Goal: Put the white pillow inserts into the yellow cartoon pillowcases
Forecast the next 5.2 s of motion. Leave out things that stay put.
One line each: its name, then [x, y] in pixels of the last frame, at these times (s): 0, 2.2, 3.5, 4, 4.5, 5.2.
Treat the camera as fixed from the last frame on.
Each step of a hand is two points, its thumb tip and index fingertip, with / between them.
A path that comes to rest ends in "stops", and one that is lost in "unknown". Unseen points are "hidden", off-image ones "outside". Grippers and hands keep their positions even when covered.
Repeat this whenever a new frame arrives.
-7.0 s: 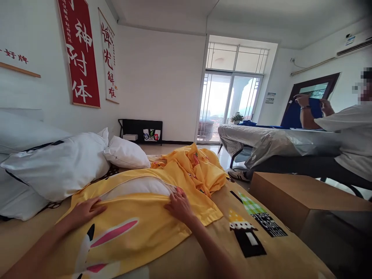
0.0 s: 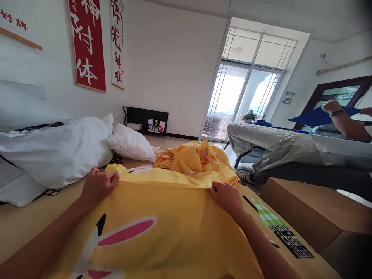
pillow in yellow rabbit pillowcase: [163, 229] [187, 220] [180, 201] [182, 203] [179, 206] [181, 207]
left hand: [120, 178]/[114, 188] [135, 180]/[134, 181] [140, 192]/[144, 188] [138, 193]/[141, 190] [139, 191]/[141, 192] [139, 186]/[140, 189]
right hand: [211, 191]/[212, 196] [258, 183]/[259, 175] [148, 191]/[145, 189] [148, 194]/[144, 192] [146, 193]/[144, 196] [145, 189]/[144, 192]

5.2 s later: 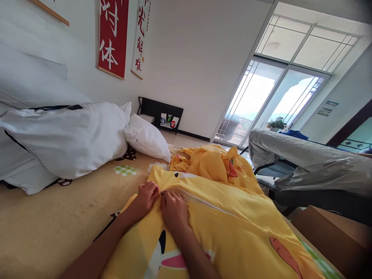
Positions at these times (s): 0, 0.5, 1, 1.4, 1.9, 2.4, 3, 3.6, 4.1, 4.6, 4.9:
pillow in yellow rabbit pillowcase: [206, 229] [208, 238] [204, 242] [197, 247] [201, 246] [203, 245] [198, 237] [202, 230] [211, 234] [210, 237] [213, 224]
left hand: [157, 192]/[157, 196] [160, 192]/[159, 198] [158, 190]/[156, 197] [153, 184]/[151, 191] [153, 183]/[151, 189] [152, 184]/[153, 189] [149, 191]/[147, 188] unknown
right hand: [164, 197]/[162, 199] [164, 197]/[162, 200] [161, 195]/[161, 196] [196, 195]/[196, 198] [269, 233]/[275, 237] [296, 238]/[302, 244] [259, 236]/[255, 223] unknown

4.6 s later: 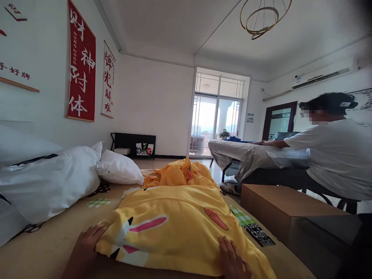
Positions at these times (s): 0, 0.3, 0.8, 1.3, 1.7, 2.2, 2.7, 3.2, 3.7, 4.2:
pillow in yellow rabbit pillowcase: [174, 229] [169, 212] [162, 189] [158, 221] [157, 223] [157, 228] [159, 241] [163, 242] [159, 249] [157, 253]
left hand: [101, 240]/[109, 227] [100, 204]/[107, 196] [94, 132]/[89, 133] [151, 164]/[155, 162] [115, 206]/[117, 202] [114, 202]/[115, 201] [107, 205]/[106, 200] [146, 175]/[147, 167] [113, 225]/[115, 215] outside/[126, 239]
right hand: [219, 263]/[213, 235] [238, 236]/[231, 231] [235, 151]/[235, 153] [173, 186]/[174, 185] [193, 204]/[193, 201] [201, 203]/[201, 199] [232, 253]/[230, 240] [200, 178]/[201, 167] [209, 224]/[208, 217] unknown

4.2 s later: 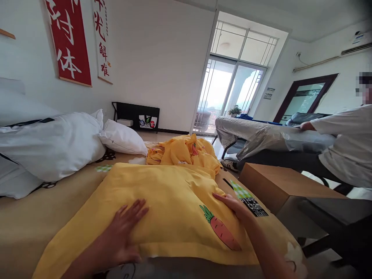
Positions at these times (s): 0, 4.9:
left hand: [129, 243]/[134, 205] [148, 184]/[147, 181]

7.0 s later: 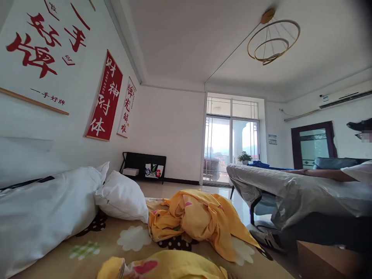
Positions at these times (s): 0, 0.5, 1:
empty yellow cartoon pillowcase: [166, 267] outside outside

